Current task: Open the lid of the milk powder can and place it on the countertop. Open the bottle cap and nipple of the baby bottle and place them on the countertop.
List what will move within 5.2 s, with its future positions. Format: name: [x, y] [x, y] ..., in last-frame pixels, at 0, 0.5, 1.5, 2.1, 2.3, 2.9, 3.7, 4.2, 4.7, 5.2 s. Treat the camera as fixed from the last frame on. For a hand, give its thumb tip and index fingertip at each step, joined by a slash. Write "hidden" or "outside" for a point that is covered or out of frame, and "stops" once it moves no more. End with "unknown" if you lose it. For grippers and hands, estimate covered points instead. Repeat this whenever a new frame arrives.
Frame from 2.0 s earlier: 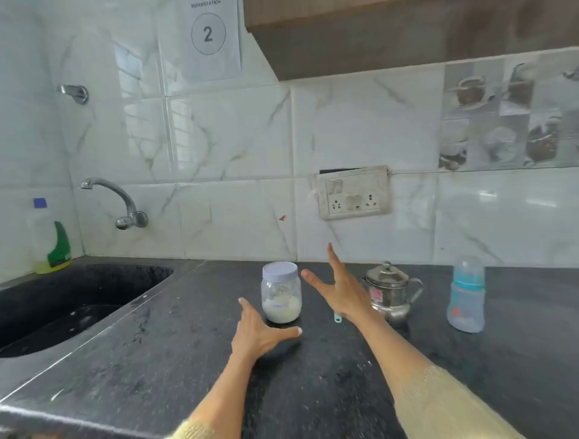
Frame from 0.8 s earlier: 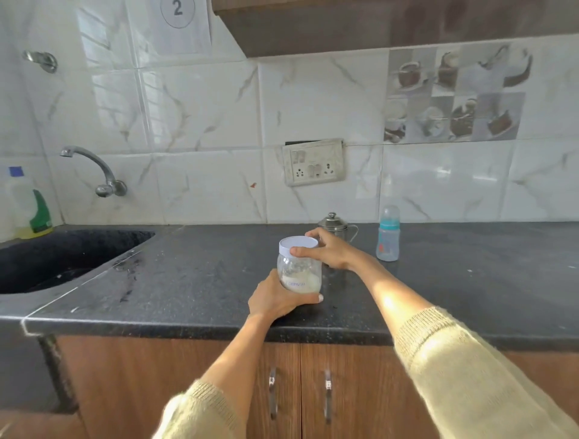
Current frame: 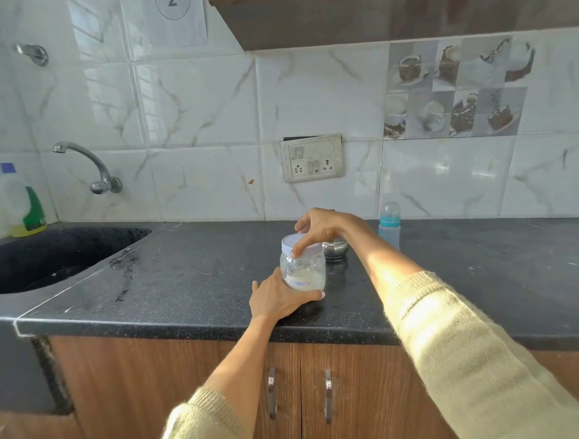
clear milk powder jar: [303, 270] [303, 271] [304, 271] [303, 271] [305, 271] [304, 270] [246, 266] [239, 265] stops
lavender jar lid: [299, 243] [302, 244] [302, 243] [302, 243] [302, 243] [302, 241] [305, 261] [298, 285] [292, 288] [292, 288]
left hand: [324, 290]/[295, 270] [323, 290]/[292, 268] [324, 291]/[295, 273] [323, 291]/[296, 274] [323, 292]/[295, 275] [323, 291]/[296, 274] [266, 287]/[239, 271] [260, 287]/[227, 271] [271, 248]/[197, 221] [402, 242]/[366, 224]
right hand: [289, 258]/[298, 234] [273, 246]/[300, 236] [286, 254]/[310, 240] [291, 258]/[303, 245] [315, 257]/[286, 239] [295, 255]/[286, 237] [302, 269]/[303, 253] [299, 303]/[302, 276] [326, 275]/[336, 252] [377, 250]/[400, 239]

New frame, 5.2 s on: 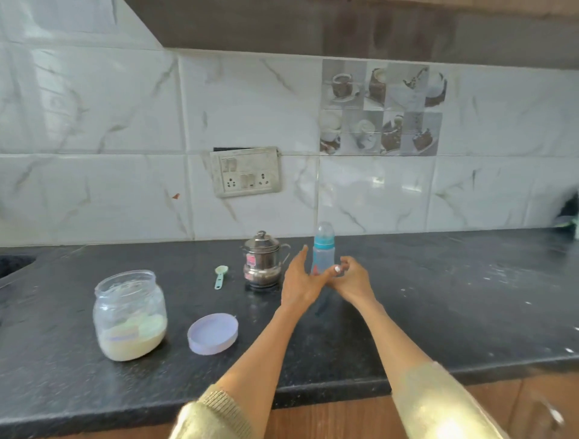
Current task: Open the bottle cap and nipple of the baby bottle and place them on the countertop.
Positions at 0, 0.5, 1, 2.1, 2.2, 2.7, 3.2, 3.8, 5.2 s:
translucent baby bottle: [323, 262] [332, 254] [299, 289] [261, 335] [259, 335] [260, 333] [259, 332] [262, 333] [256, 332]
clear dome bottle cap: [324, 230] [324, 230] [324, 230] [269, 262] [267, 259] [269, 259] [277, 246] [327, 292] [320, 305]
bottle nipple with teal ring: [324, 243] [330, 238] [297, 261] [264, 283] [263, 282] [264, 282] stops
left hand: [339, 266]/[303, 245] [336, 258]/[319, 249] [304, 282]/[289, 270] [281, 280]/[266, 284] [281, 280]/[265, 285] [283, 278]/[268, 284] [279, 276]/[263, 273] [281, 280]/[264, 276] [285, 292]/[266, 285]
right hand: [315, 274]/[340, 259] [325, 266]/[333, 253] [292, 291]/[303, 274] [249, 268]/[268, 259] [259, 271]/[259, 258] [267, 270]/[254, 260] [290, 258]/[269, 237] [333, 298]/[313, 289] [255, 291]/[259, 272]

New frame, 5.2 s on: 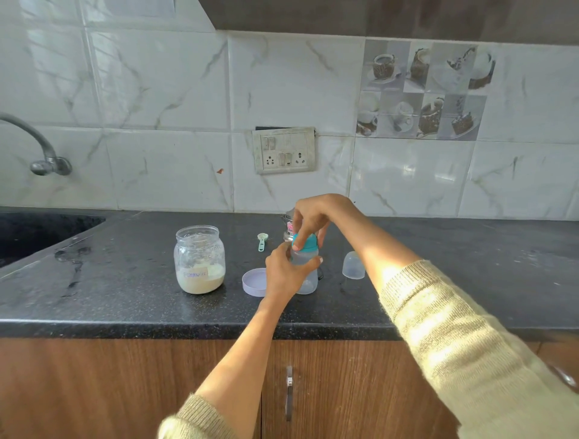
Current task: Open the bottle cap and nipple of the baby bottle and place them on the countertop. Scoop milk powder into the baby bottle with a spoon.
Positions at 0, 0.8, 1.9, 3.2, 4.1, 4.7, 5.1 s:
translucent baby bottle: [306, 272] [305, 272] [299, 260] [305, 266] [306, 248] stops
bottle nipple with teal ring: [306, 242] [304, 242] [337, 223] [365, 282] stops
small mint green scoop: [262, 241] [262, 241] [262, 241] [262, 241] [262, 241] [257, 231] [240, 224]
left hand: [320, 255]/[303, 249] [318, 257]/[299, 250] [313, 255]/[288, 245] [320, 266]/[297, 256] [232, 218]/[195, 201] [235, 253]/[166, 237] [228, 265]/[178, 249]
right hand: [294, 252]/[296, 238] [288, 247]/[283, 233] [346, 233]/[323, 220] [336, 253]/[327, 242] [256, 233]/[262, 232] [266, 241]/[269, 236] [248, 235]/[254, 234]

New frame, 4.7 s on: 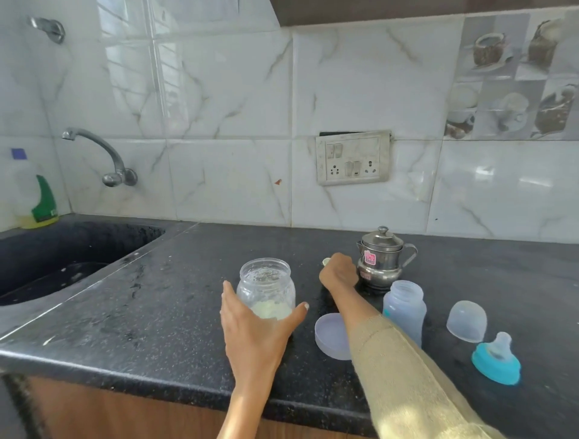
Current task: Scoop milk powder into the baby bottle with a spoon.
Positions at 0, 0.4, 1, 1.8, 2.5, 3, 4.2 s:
clear milk powder jar: [266, 294] [263, 299] [265, 303] [267, 306] [264, 307] [264, 306] [265, 311]
small mint green scoop: [327, 262] [310, 258] [279, 282] [265, 312] [263, 303] [262, 286] [421, 281]
left hand: [310, 303]/[226, 275] [299, 316]/[239, 290] [301, 330]/[249, 313] [301, 330]/[251, 315] [298, 332]/[246, 315] [297, 331]/[247, 317] [405, 355]/[325, 289]
right hand: [334, 272]/[337, 266] [315, 267]/[322, 266] [289, 270]/[293, 263] [274, 267]/[269, 276] [264, 283]/[260, 274] [280, 265]/[279, 265] [427, 258]/[436, 265]

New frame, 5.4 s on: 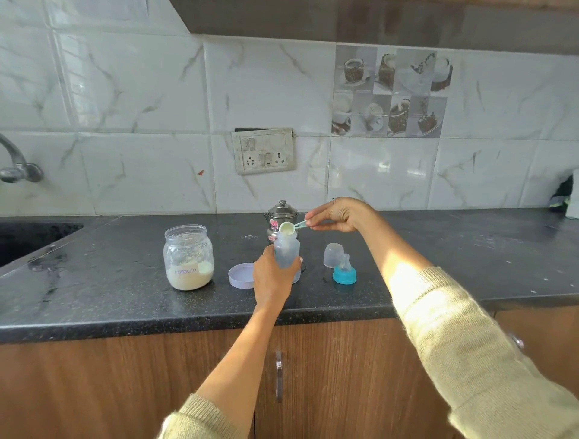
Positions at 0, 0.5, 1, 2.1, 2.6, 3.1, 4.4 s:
translucent baby bottle: [287, 254] [287, 257] [286, 256] [286, 255] [288, 255] [286, 254] [254, 230]
small mint green scoop: [291, 227] [291, 230] [291, 230] [291, 225] [293, 226] [289, 218] [242, 230]
left hand: [299, 254]/[279, 249] [299, 257]/[277, 248] [299, 256]/[276, 247] [299, 257]/[279, 249] [300, 259]/[281, 251] [301, 256]/[277, 250] [246, 249]/[249, 247]
right hand: [307, 226]/[306, 220] [308, 233]/[305, 225] [307, 240]/[305, 228] [308, 229]/[306, 225] [309, 227]/[308, 226] [305, 216]/[306, 217] [241, 235]/[243, 237]

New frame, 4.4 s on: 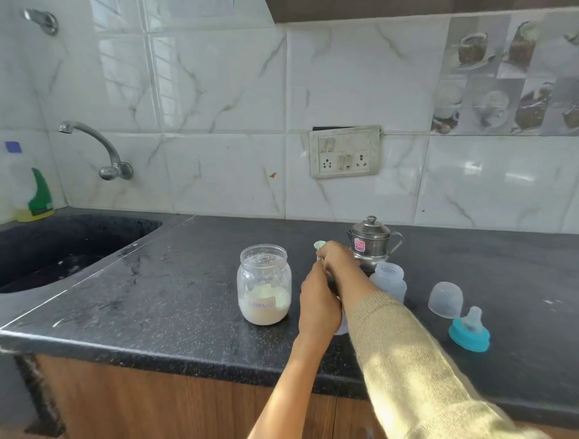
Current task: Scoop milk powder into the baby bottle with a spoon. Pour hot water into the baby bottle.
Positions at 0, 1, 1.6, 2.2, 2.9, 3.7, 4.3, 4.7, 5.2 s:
translucent baby bottle: [388, 283] [388, 283] [446, 339] [424, 281] [420, 283] [427, 296] [429, 322] [427, 328] [423, 326]
small lidded steel pot: [371, 242] [371, 242] [371, 242] [371, 242] [376, 247] [402, 239] [434, 255] [434, 267] [437, 268]
left hand: [332, 279]/[334, 276] [333, 287]/[334, 264] [416, 320]/[370, 295] [401, 310]/[377, 276] [400, 312]/[382, 280] [398, 305]/[385, 281] [399, 308]/[381, 288] [399, 311]/[378, 289] [398, 310]/[375, 287]
right hand: [319, 254]/[320, 256] [323, 233]/[328, 231] [419, 230]/[426, 241] [392, 216]/[385, 240] [387, 230]/[385, 236] [411, 216]/[408, 219] [429, 220]/[430, 223] [425, 231]/[428, 233] [426, 228]/[430, 231]

